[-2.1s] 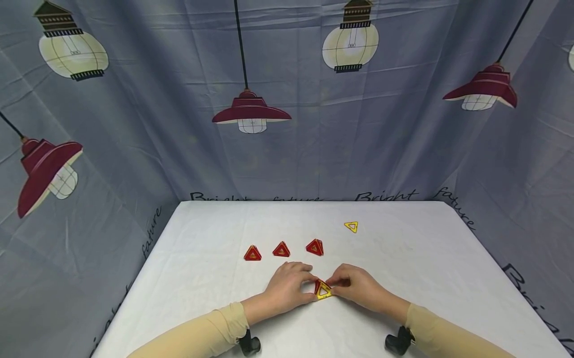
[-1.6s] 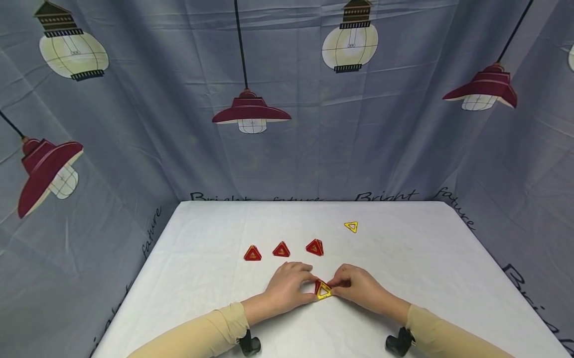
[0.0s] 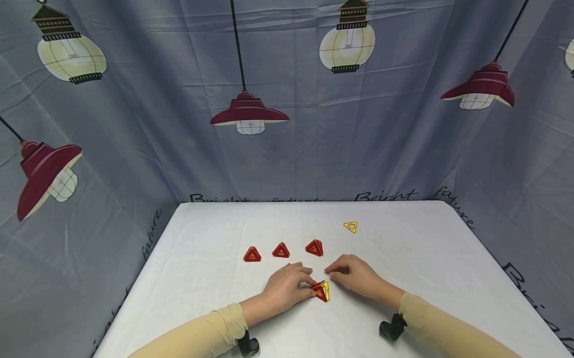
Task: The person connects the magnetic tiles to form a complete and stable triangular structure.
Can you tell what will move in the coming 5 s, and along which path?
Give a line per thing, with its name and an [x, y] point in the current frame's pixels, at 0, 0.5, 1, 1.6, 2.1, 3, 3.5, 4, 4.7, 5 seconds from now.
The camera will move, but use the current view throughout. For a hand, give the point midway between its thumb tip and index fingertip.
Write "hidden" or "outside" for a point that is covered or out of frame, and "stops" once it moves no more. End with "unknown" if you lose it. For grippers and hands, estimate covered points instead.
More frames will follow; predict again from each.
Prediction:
yellow and red triangular magnetic tile: [352, 227] [352, 227] [352, 227] [351, 226] [352, 227] [355, 252] [354, 269] [353, 283] stops
right hand: [334, 274] [362, 243] [363, 230] [361, 226] [360, 228] [363, 256] [362, 274] [359, 288] stops

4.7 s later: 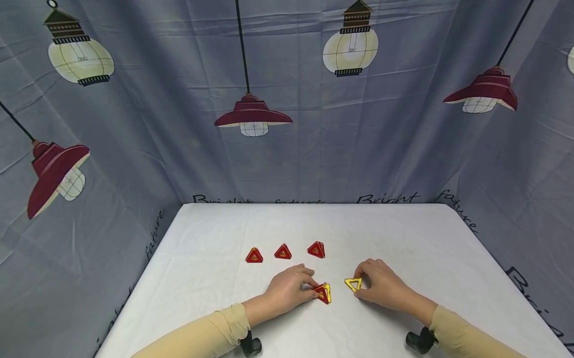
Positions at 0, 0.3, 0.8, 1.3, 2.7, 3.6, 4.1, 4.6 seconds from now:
right hand: [361, 289] [359, 287] [356, 285] [351, 285] stops

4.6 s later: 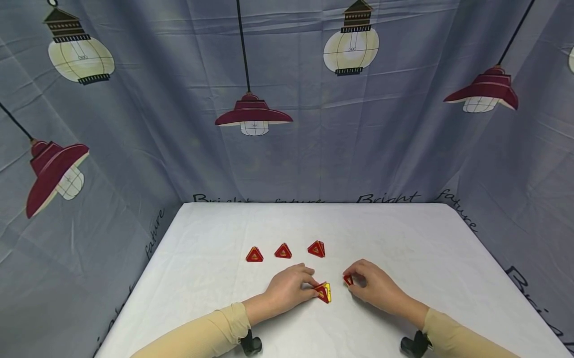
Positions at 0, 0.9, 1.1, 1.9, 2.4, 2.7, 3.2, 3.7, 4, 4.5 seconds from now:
yellow and red triangular magnetic tile: [348, 279] [342, 284] [339, 286] [329, 291] [329, 292] [329, 292] [329, 291] [329, 292] [328, 291] [332, 289]
right hand: [351, 283] [345, 288] [341, 289] [334, 295] [333, 297] [333, 296] [334, 297] [334, 297] [334, 296] [338, 295]

